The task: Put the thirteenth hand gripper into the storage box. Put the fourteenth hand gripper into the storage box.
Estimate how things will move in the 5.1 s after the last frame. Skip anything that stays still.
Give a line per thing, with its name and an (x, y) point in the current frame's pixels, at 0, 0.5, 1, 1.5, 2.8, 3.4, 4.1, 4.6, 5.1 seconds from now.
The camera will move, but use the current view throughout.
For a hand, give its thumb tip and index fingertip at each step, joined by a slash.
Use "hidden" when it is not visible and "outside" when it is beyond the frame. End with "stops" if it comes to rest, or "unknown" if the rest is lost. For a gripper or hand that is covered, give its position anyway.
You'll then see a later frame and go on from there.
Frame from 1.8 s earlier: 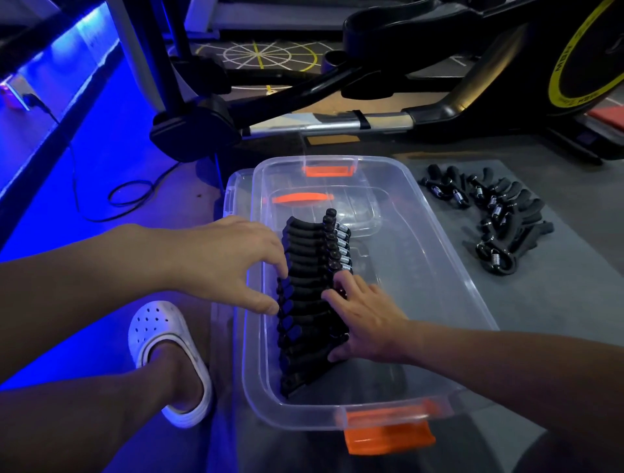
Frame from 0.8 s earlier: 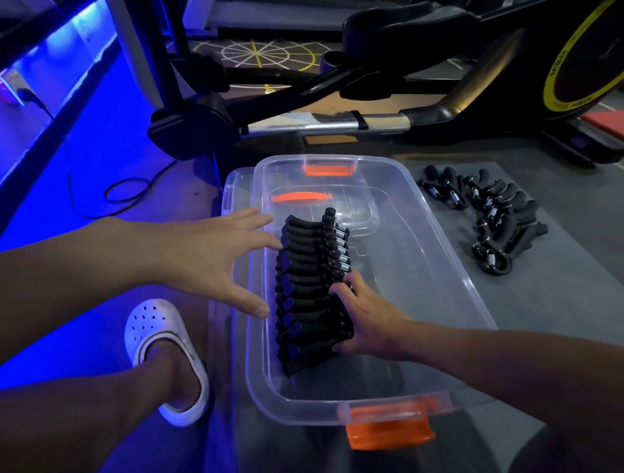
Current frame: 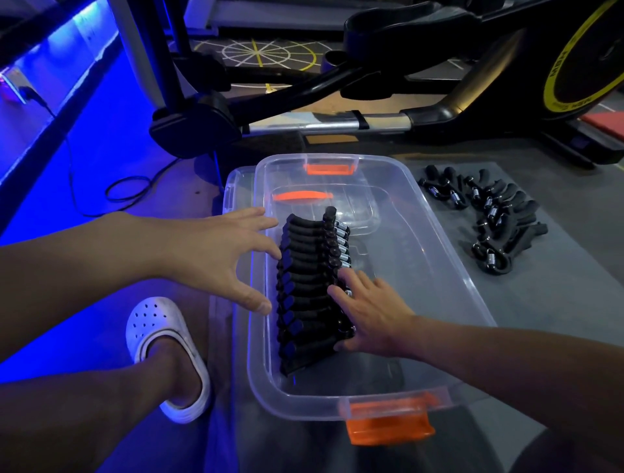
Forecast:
black hand gripper: (315, 353) (317, 352) (316, 350) (315, 352) (339, 369) stops
black hand gripper: (497, 250) (497, 250) (497, 250) (497, 250) (497, 250) (494, 244) (530, 186) (486, 219) (415, 249)
left hand: (271, 311)/(288, 258) (271, 312)/(286, 260) (271, 312)/(286, 260) (271, 312)/(287, 259) (465, 260)/(448, 219) (472, 262)/(452, 221) (465, 222)/(451, 193) (402, 223)/(415, 178) (357, 258)/(359, 255)
right hand: (337, 352)/(334, 294) (340, 353)/(343, 314) (336, 348)/(335, 288) (331, 349)/(342, 299) (496, 277)/(510, 270) (477, 262)/(493, 242) (508, 196)/(526, 178) (516, 237)/(495, 217) (439, 260)/(419, 239)

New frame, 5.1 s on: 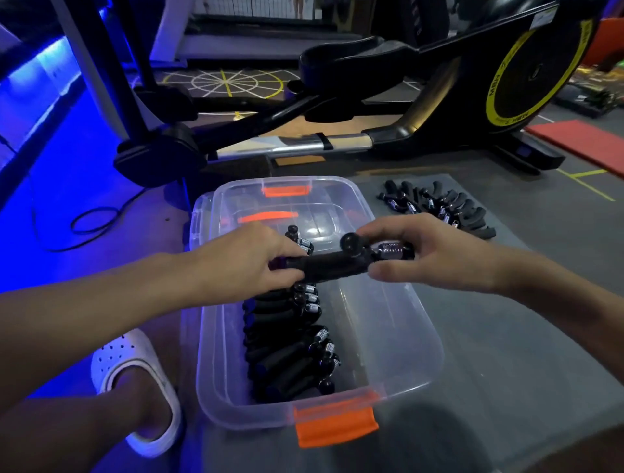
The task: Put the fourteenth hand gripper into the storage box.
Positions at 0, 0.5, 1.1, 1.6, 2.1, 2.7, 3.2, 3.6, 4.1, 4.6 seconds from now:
black hand gripper: (302, 385) (302, 385) (293, 391) (286, 382) (281, 368) stops
black hand gripper: (343, 260) (371, 284) (419, 277) (416, 286) (366, 330) (303, 380) (286, 384) stops
left hand: (302, 273)/(305, 270) (306, 344)/(321, 314) (337, 395)/(344, 380) (330, 378)/(330, 367) (314, 339)/(318, 328) (300, 293)/(302, 284) (260, 296)/(263, 298) (252, 291)/(258, 290) stops
right hand: (366, 269)/(350, 251) (383, 278)/(380, 270) (427, 271)/(429, 261) (424, 274)/(422, 265) (374, 319)/(368, 309) (314, 362)/(307, 350) (310, 358)/(308, 324) (304, 367)/(308, 326) (297, 364)/(308, 323) (316, 369)/(311, 332)

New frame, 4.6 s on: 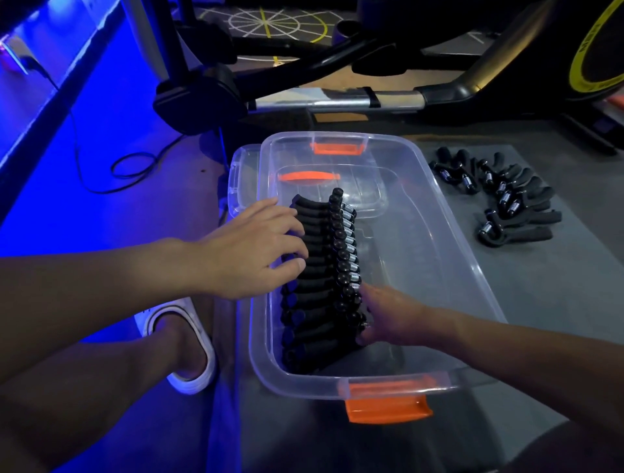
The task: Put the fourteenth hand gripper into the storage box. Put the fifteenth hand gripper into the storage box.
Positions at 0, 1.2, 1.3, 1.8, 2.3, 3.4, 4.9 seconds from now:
black hand gripper: (511, 230) (511, 230) (511, 230) (511, 230) (511, 230) (500, 254) (426, 243)
left hand: (306, 258)/(310, 257) (309, 258)/(305, 263) (309, 257)/(305, 264) (352, 228)/(341, 237) (468, 229)/(449, 199) (470, 235)/(458, 195) (365, 242)/(366, 233)
right hand: (355, 339)/(351, 301) (350, 347)/(357, 298) (350, 345)/(357, 299) (355, 321)/(369, 279) (497, 223)/(498, 220) (467, 253)/(487, 244) (475, 229)/(443, 190)

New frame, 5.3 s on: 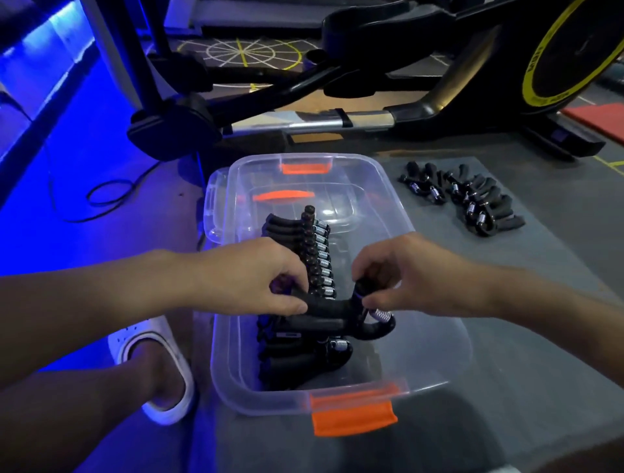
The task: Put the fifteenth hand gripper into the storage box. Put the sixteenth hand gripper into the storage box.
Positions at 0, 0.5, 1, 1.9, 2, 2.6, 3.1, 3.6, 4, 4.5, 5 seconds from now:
black hand gripper: (339, 316) (315, 369) stops
black hand gripper: (495, 222) (495, 222) (495, 222) (495, 222) (495, 222) (495, 222) (495, 222) (495, 222) (496, 213) (481, 232) (468, 234)
left hand: (308, 306)/(308, 294) (270, 314)/(273, 291) (262, 313)/(265, 290) (262, 315)/(265, 292) (262, 316)/(264, 292) (282, 298)/(278, 283) (361, 210)/(358, 209) (436, 217)/(422, 189) (437, 229)/(418, 203) (433, 226)/(414, 212) (428, 222)/(417, 215)
right hand: (362, 303)/(353, 282) (338, 352)/(327, 335) (344, 365)/(325, 332) (336, 354)/(328, 324) (337, 356)/(328, 320) (350, 316)/(344, 292) (395, 225)/(391, 228) (437, 229)/(439, 232) (468, 229)/(475, 222) (447, 249)/(464, 240) (458, 246)/(462, 255)

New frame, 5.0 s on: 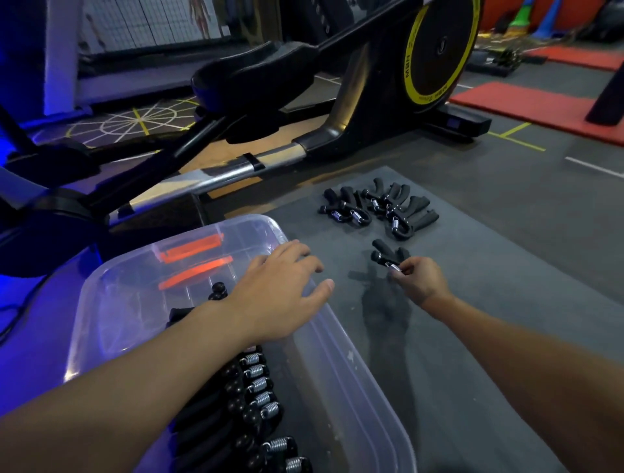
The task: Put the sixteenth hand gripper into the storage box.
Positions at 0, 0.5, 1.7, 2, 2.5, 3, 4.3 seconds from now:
black hand gripper: (393, 259) (330, 225) (250, 330) (262, 325) (258, 335) (263, 340) (266, 345)
left hand: (332, 279)/(324, 268) (304, 224)/(294, 205) (254, 310)/(250, 300) (262, 315)/(258, 303) (259, 334)/(255, 322) (254, 343)/(250, 331) (142, 411)/(164, 368)
right hand: (390, 271)/(397, 279) (346, 231)/(355, 246) (284, 316)/(297, 259) (287, 318)/(294, 262) (293, 318)/(294, 265) (298, 316)/(288, 270) outside/(235, 409)

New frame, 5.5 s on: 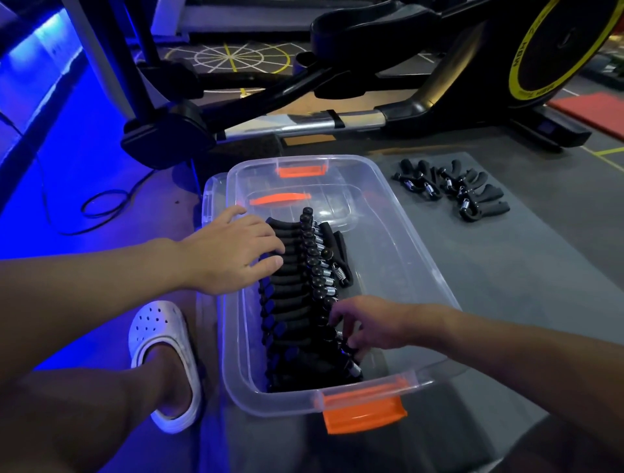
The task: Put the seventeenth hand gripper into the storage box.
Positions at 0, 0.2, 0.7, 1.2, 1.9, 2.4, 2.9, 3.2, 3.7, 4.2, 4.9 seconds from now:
black hand gripper: (481, 206) (481, 206) (481, 206) (481, 206) (483, 203) (461, 229) (455, 177) (440, 161) (369, 187) (354, 250) (346, 254)
left hand: (283, 255)/(282, 255) (283, 255)/(281, 258) (324, 236)/(320, 237) (420, 225)/(403, 197) (430, 223)/(412, 198) (428, 220)/(412, 203) (413, 175)/(404, 158) (417, 153)/(406, 125) (354, 179)/(352, 170) (353, 245)/(352, 238) (347, 258)/(339, 245)
right hand: (352, 339)/(333, 322) (349, 336)/(337, 324) (362, 264)/(357, 260) (450, 223)/(446, 227) (446, 224)/(463, 209) (453, 243)/(454, 243) (460, 194)/(470, 190) (446, 191)/(459, 182) (391, 214)/(395, 196) (390, 253)/(400, 200) (391, 257)/(393, 204)

